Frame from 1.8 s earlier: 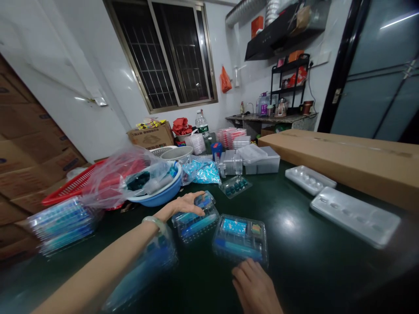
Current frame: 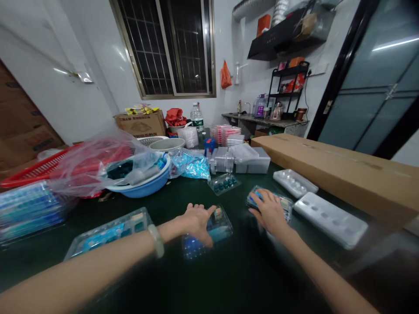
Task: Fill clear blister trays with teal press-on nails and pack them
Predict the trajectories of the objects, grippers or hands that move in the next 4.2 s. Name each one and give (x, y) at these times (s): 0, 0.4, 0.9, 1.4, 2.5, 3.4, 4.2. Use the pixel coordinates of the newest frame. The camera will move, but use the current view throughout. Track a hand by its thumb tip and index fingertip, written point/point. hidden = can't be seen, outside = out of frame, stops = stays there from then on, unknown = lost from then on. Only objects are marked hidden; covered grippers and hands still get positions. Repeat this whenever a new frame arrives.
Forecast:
clear blister tray with blue contents: (206, 232) (212, 240) (195, 309) (195, 309) (195, 309) (200, 308) (211, 235)
small clear tray of teal nails: (224, 183) (223, 183) (226, 191) (150, 236) (201, 269) hidden hidden
left hand: (215, 250)/(217, 206) (213, 277)/(222, 220) (210, 278)/(205, 232) (141, 238)/(162, 221) outside/(212, 241) outside/(227, 271) (223, 226)/(220, 197)
right hand: (253, 207)/(251, 196) (224, 194)/(225, 190) (224, 195)/(220, 196) (159, 258)/(153, 251) (249, 294)/(240, 286) (253, 300)/(244, 295) (238, 257)/(232, 235)

